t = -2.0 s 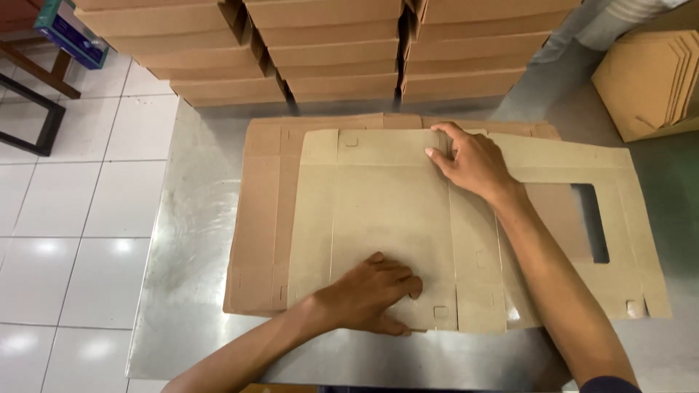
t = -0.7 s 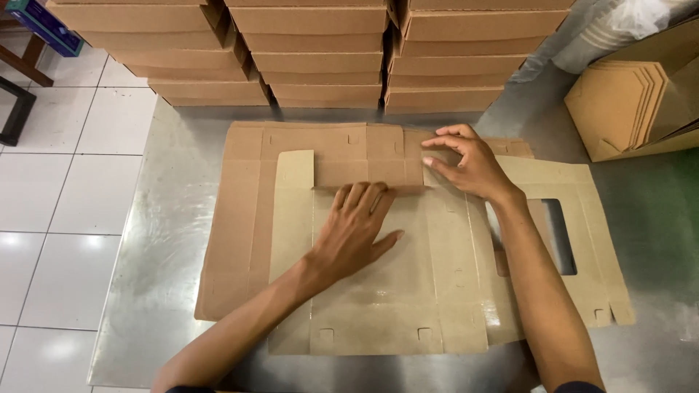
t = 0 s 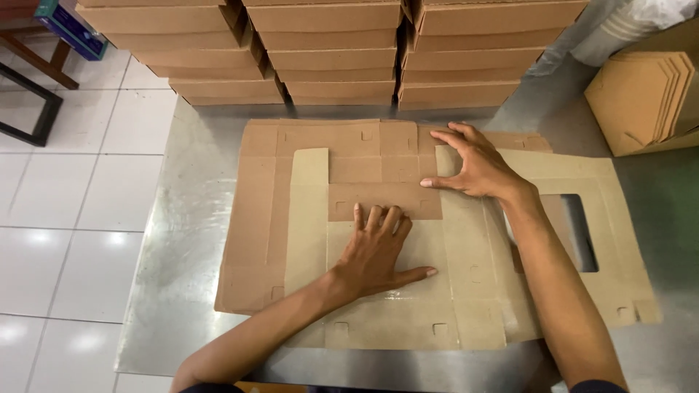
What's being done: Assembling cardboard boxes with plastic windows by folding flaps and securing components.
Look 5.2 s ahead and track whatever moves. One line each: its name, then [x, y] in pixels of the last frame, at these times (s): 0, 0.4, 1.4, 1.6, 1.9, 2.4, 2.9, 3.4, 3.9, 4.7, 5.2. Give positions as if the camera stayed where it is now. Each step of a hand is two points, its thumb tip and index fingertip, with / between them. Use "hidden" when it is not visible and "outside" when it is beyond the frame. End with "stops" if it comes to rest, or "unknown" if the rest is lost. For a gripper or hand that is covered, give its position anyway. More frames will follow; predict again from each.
windowed cardboard box blank: [461, 242] [460, 244] [465, 251] [463, 250] [462, 249] [461, 248] [460, 249] [461, 250] [466, 251] [459, 247] [472, 258]
left hand: [430, 271]/[405, 222] [425, 277]/[402, 224] [425, 268]/[403, 224] [425, 269]/[404, 224] [427, 274]/[404, 221] [425, 274]/[404, 225] [422, 273]/[403, 229] [424, 270]/[405, 225] [417, 255]/[403, 220] [362, 197]/[374, 182] [379, 164]/[365, 169]
right hand: [426, 188]/[432, 137] [381, 188]/[410, 123] [412, 191]/[450, 124] [432, 190]/[474, 129] [423, 188]/[460, 129] [345, 196]/[370, 130] [336, 193]/[358, 131] [411, 187]/[446, 126] [433, 186]/[468, 126] [411, 287]/[405, 240] [392, 361]/[381, 320]

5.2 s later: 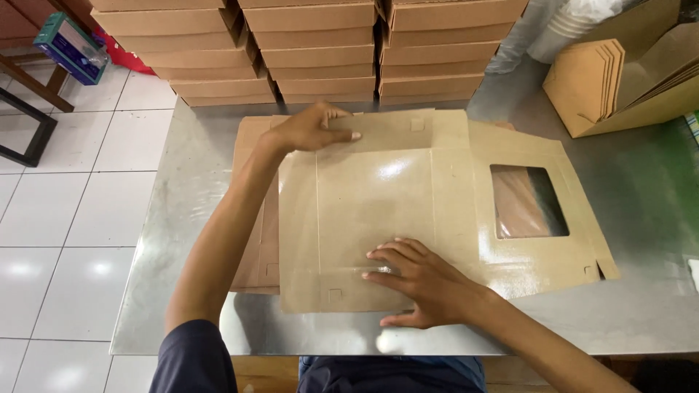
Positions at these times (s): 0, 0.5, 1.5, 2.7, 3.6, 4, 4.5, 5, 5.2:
windowed cardboard box blank: [446, 213] [439, 181] [439, 167] [423, 190] [420, 189] [423, 188] stops
left hand: [360, 135]/[348, 141] [356, 111]/[338, 118] [351, 187]/[389, 186] [355, 220]/[357, 205] [349, 223]/[345, 199] [350, 222]/[341, 195] [355, 223]/[347, 197] stops
right hand: [379, 316]/[367, 277] [376, 297]/[360, 262] [374, 194]/[380, 202] [405, 226]/[397, 219] [346, 240]/[346, 165] [311, 243]/[323, 163] [382, 239]/[411, 163] [401, 234]/[426, 164] [372, 235]/[391, 162]

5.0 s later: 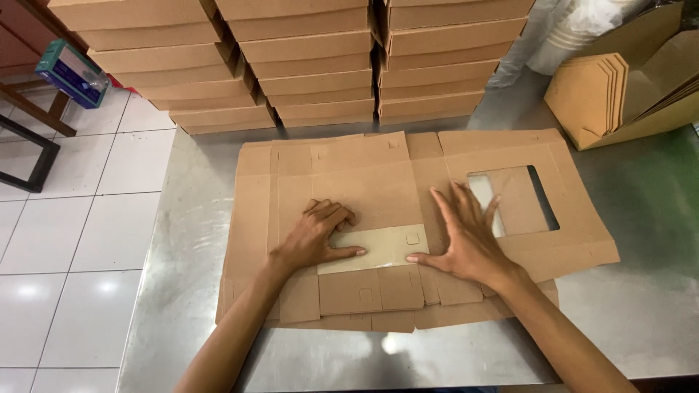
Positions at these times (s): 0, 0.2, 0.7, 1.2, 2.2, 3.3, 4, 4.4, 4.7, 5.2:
left hand: [363, 251]/[355, 225] [362, 251]/[354, 225] [360, 252]/[343, 227] [359, 249]/[351, 224] [365, 176]/[364, 137] [396, 230]/[372, 190] [395, 234]/[381, 187] stops
right hand: [410, 262]/[432, 188] [380, 264]/[396, 187] [321, 271]/[333, 189] [367, 269]/[376, 190] [407, 260]/[411, 199] [403, 260]/[410, 200] [425, 163]/[432, 155] [419, 164]/[425, 147] [409, 168]/[417, 146] [381, 169]/[395, 137]

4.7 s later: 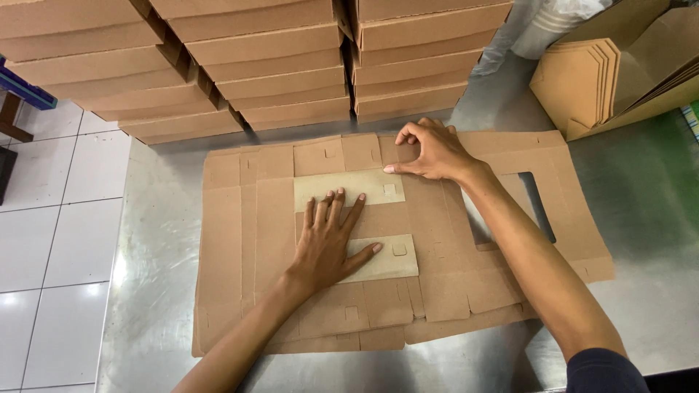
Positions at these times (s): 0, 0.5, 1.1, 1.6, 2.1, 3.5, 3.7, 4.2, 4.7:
right hand: [391, 172]/[398, 148] [361, 175]/[375, 138] [312, 183]/[326, 146] [304, 183]/[320, 150] [363, 176]/[382, 144] [361, 176]/[375, 136] [339, 180]/[350, 137] [290, 186]/[300, 146] [330, 182]/[345, 139]

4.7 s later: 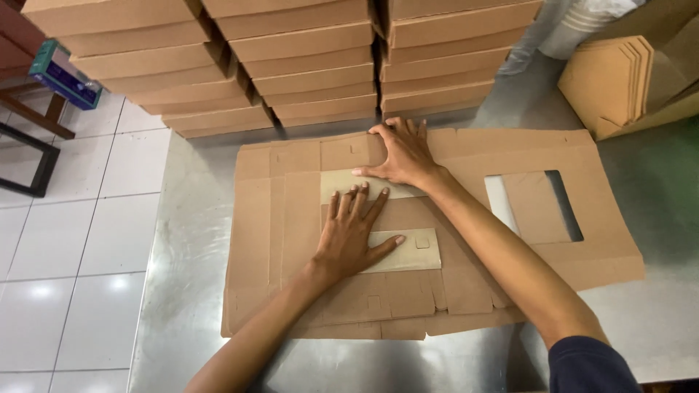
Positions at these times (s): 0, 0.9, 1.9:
windowed cardboard box blank: [444, 217] [450, 219] [483, 187]
left hand: [402, 241]/[387, 192] [385, 208]/[379, 180] [373, 132]/[326, 145]
right hand: [356, 175]/[372, 134] [429, 193]/[435, 164] [426, 272]/[420, 252]

